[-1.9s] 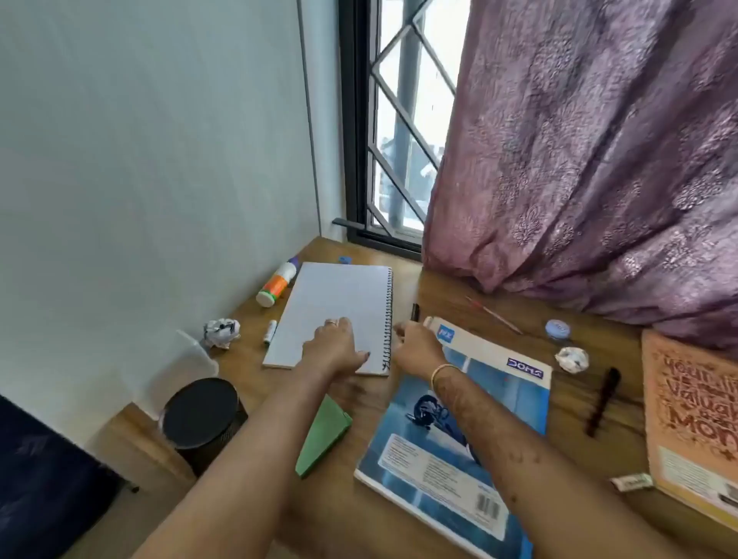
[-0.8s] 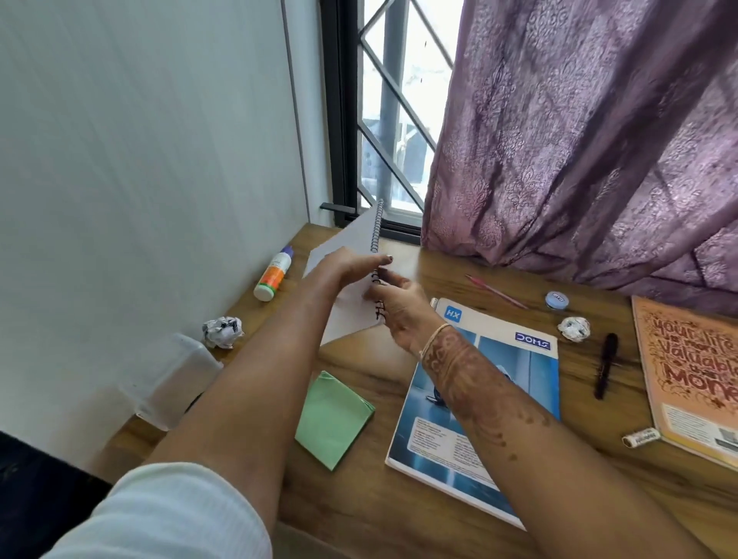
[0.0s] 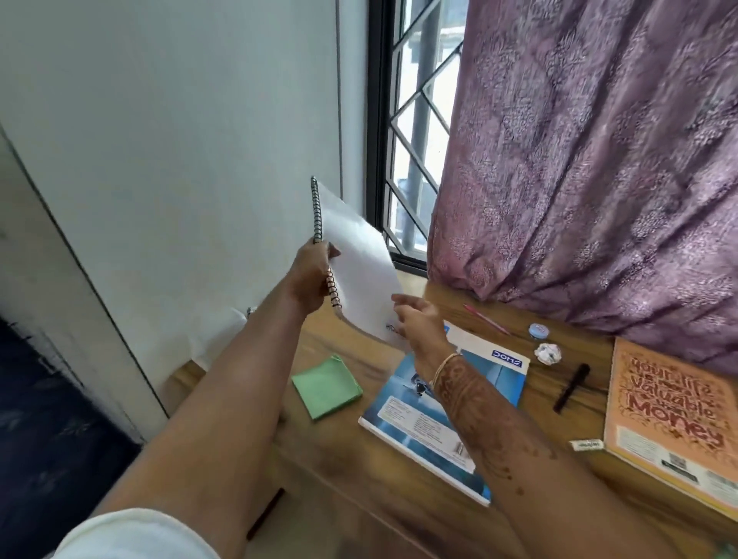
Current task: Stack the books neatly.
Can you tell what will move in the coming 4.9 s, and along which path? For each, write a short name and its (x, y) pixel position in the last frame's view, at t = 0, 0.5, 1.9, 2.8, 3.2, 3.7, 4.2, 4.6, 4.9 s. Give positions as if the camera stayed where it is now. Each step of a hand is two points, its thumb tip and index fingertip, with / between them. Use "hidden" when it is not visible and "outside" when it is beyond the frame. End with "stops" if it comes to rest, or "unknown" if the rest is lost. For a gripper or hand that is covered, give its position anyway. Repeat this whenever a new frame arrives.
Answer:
white spiral notebook: (360, 265) (400, 359) (384, 378) (389, 393) (435, 383) (495, 361) (510, 378) (512, 373) (524, 371)
blue motorcycle notebook: (444, 403) (444, 403) (504, 369) (492, 377) (524, 379) (564, 380) (563, 387) (564, 390) (589, 389)
orange notebook with car cover: (675, 415) (675, 415) (675, 415) (675, 415) (675, 415) (675, 415) (673, 413) (686, 387) outside
left hand: (328, 252)/(337, 252) (365, 349)/(376, 346) (354, 352)/(370, 355) (410, 322)/(443, 352) (474, 363)/(484, 363) (535, 362)/(532, 360) (553, 373)/(538, 373) (549, 374)/(541, 376) (566, 370)/(557, 372)
right hand: (395, 309)/(388, 296) (458, 368)/(454, 362) (489, 392)/(515, 395) (404, 394)/(395, 352) (424, 406)/(452, 368) (709, 472)/(718, 483) (668, 475)/(715, 483) outside outside

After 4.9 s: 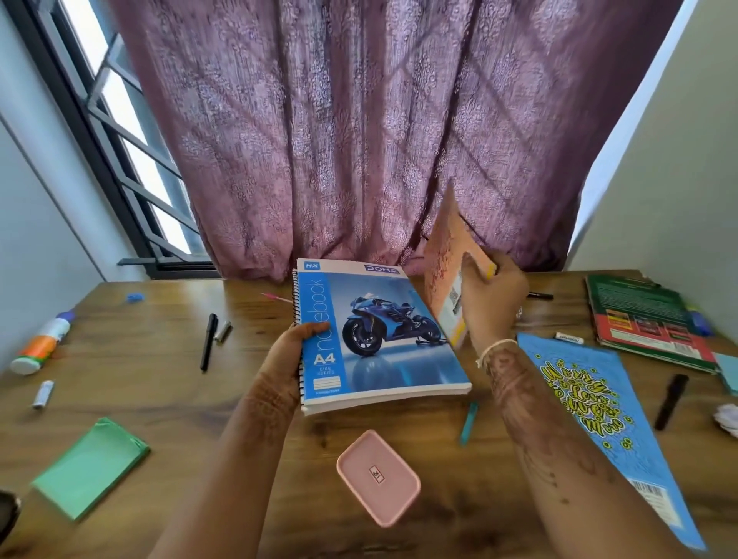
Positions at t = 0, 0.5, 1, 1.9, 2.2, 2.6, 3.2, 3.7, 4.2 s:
white spiral notebook: (300, 346) (332, 393) (380, 339) (436, 384) (432, 370) (416, 364) (437, 363) (466, 356) (504, 336)
blue motorcycle notebook: (376, 330) (357, 385) (388, 341) (642, 517) (636, 504) (618, 519) (674, 537) (735, 555) outside
orange notebook with car cover: (452, 263) (411, 329) (463, 366) (489, 410) (488, 399) (480, 398) (510, 406) (561, 473) (524, 426)
light blue Alpine notebook: (600, 415) (600, 415) (600, 415) (584, 408) (586, 419) (595, 423) (568, 331) (556, 387) (572, 357)
left hand: (331, 330)/(330, 333) (344, 326)/(381, 337) (417, 367)/(438, 378) (469, 415)/(487, 417) (470, 409)/(473, 401) (448, 402)/(455, 396) (462, 378)/(489, 394) (500, 370)/(530, 386) (552, 373)/(563, 366)
right hand: (469, 255)/(470, 250) (377, 369)/(353, 327) (367, 460)/(395, 384) (622, 499)/(679, 475) (609, 507)/(678, 500) (660, 515)/(729, 515) (635, 376)/(640, 382) (502, 450)/(493, 425) (582, 406)/(575, 387)

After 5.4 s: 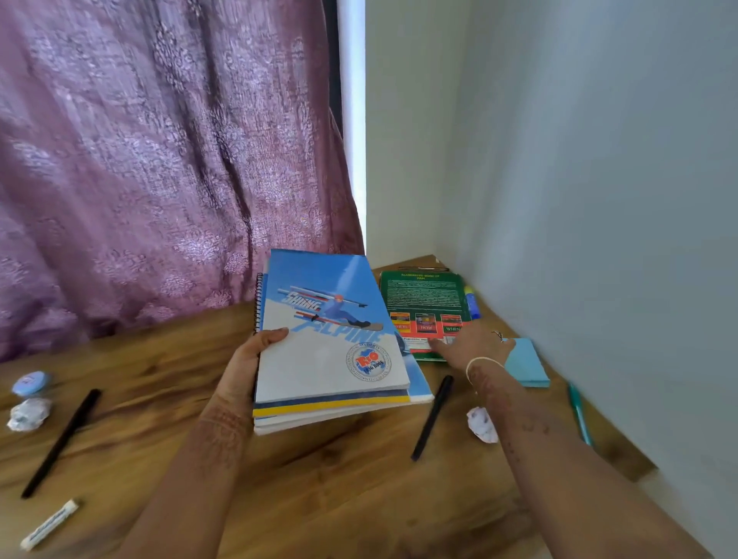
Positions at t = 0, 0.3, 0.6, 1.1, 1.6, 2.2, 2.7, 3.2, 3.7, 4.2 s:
white spiral notebook: (259, 309) (266, 299) (262, 299) (258, 295) (252, 292) (253, 294) (253, 294) (254, 293) (265, 301) (280, 363)
blue motorcycle notebook: (419, 383) (416, 377) (412, 377) (406, 378) (401, 374) (403, 377) (400, 373) (406, 371) (439, 361) (514, 425)
orange notebook with car cover: (332, 405) (331, 395) (325, 394) (318, 392) (313, 387) (314, 390) (313, 387) (319, 385) (352, 382) (341, 463)
light blue Alpine notebook: (329, 325) (329, 317) (325, 316) (316, 313) (310, 309) (312, 311) (311, 309) (315, 308) (338, 315) (320, 420)
green and red Illustrated Book of Why: (424, 311) (424, 310) (423, 311) (417, 305) (414, 306) (413, 307) (412, 298) (411, 289) (401, 259) (410, 381)
left hand: (288, 335)/(300, 333) (294, 327)/(306, 328) (289, 327)/(300, 326) (282, 323)/(295, 323) (277, 322)/(291, 323) (280, 323)/(290, 325) (279, 323)/(292, 323) (284, 321)/(297, 321) (307, 326)/(318, 322) (315, 363)/(355, 366)
right hand: (428, 339)/(464, 335) (413, 343)/(455, 334) (417, 347)/(459, 335) (405, 337)/(447, 330) (400, 341)/(463, 307) (389, 346)/(446, 321) unknown

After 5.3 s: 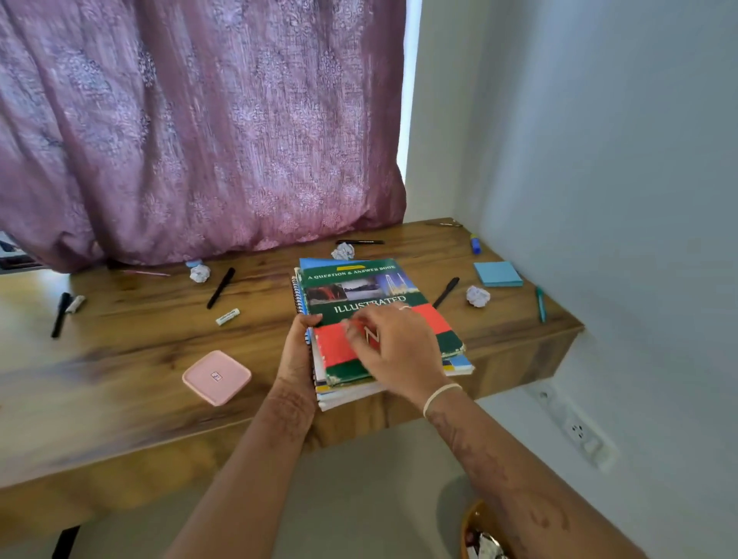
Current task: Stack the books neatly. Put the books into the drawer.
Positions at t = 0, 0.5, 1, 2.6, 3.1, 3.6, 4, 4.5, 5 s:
white spiral notebook: (300, 302) (328, 319) (322, 321) (321, 332) stops
blue motorcycle notebook: (461, 363) (480, 396) (444, 370) (437, 353) stops
orange notebook with car cover: (352, 385) (413, 406) (399, 385) (394, 367) stops
light blue Alpine notebook: (323, 264) (358, 282) (357, 280) (351, 273) stops
green and red Illustrated Book of Why: (375, 317) (397, 344) (378, 328) (373, 320) stops
wooden desk drawer: (432, 398) (432, 398) (432, 398) (432, 398) (427, 395) (423, 393) (431, 409) (458, 460) (486, 508)
left hand: (328, 319)/(354, 317) (347, 340)/(365, 339) (345, 335)/(337, 338) (346, 382)/(335, 368) (328, 399)/(329, 388) (328, 397)/(327, 391) (330, 392)/(327, 385) (396, 457)/(380, 427) (420, 527)/(414, 523)
right hand: (344, 322)/(356, 323) (430, 332)/(433, 353) (409, 315)/(414, 319) (457, 393)/(454, 397) unknown

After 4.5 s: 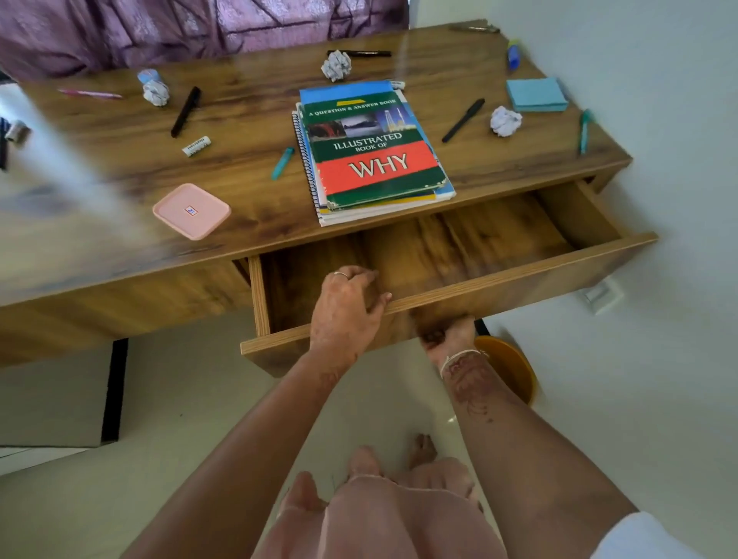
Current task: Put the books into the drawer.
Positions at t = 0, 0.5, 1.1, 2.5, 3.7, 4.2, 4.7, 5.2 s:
white spiral notebook: (306, 161) (306, 161) (306, 161) (306, 144) (475, 369) (505, 366) (474, 308) (466, 258)
blue motorcycle notebook: (445, 189) (445, 189) (445, 189) hidden (660, 302) (665, 305) (600, 268) hidden
orange notebook with car cover: (392, 204) (392, 204) hidden hidden (546, 321) (563, 323) (526, 288) hidden
green and red Illustrated Book of Why: (369, 148) (369, 148) (369, 148) (369, 145) (539, 252) (559, 276) (517, 243) (518, 257)
wooden desk drawer: (455, 300) (485, 350) (502, 380) (469, 361) stops
left hand: (389, 290)/(373, 262) (409, 350)/(404, 347) (421, 390)/(409, 347) (341, 163)/(324, 173) (521, 291)/(479, 291) (548, 308)/(508, 315) (496, 258)/(477, 271) (497, 288)/(463, 283)
right hand: (460, 301)/(432, 303) (479, 347)/(453, 348) (469, 349)/(467, 327) (400, 146)/(417, 162) (622, 253)/(591, 262) (632, 272)/(602, 278) (564, 231)/(561, 230) (565, 264)/(559, 255)

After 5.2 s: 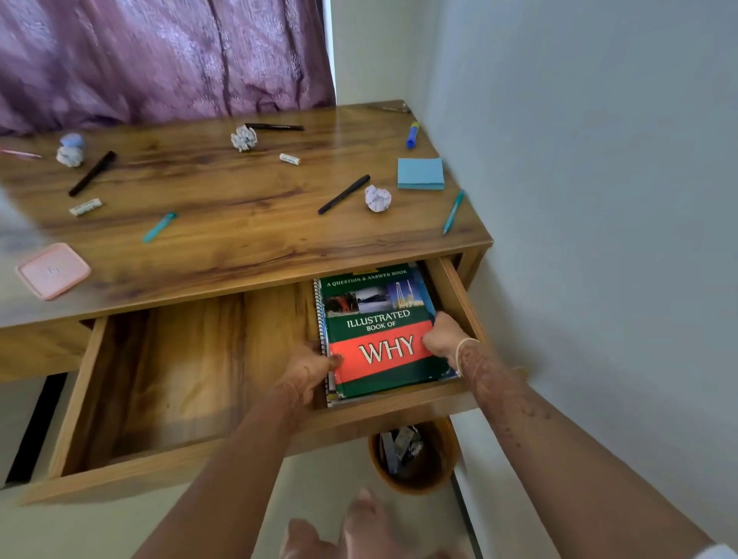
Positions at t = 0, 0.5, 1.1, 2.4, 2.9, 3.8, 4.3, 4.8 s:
green and red Illustrated Book of Why: (381, 328) (386, 328) (398, 329) stops
left hand: (348, 361)/(328, 351) (350, 361)/(338, 355) (360, 371)/(356, 349) (369, 373)/(361, 356) (368, 373)/(365, 356) (365, 368)/(347, 343) (364, 361)/(356, 341) (369, 381)/(354, 342)
right hand: (422, 340)/(422, 329) (432, 347)/(435, 347) (442, 327)/(456, 306) (459, 316)/(465, 297) stops

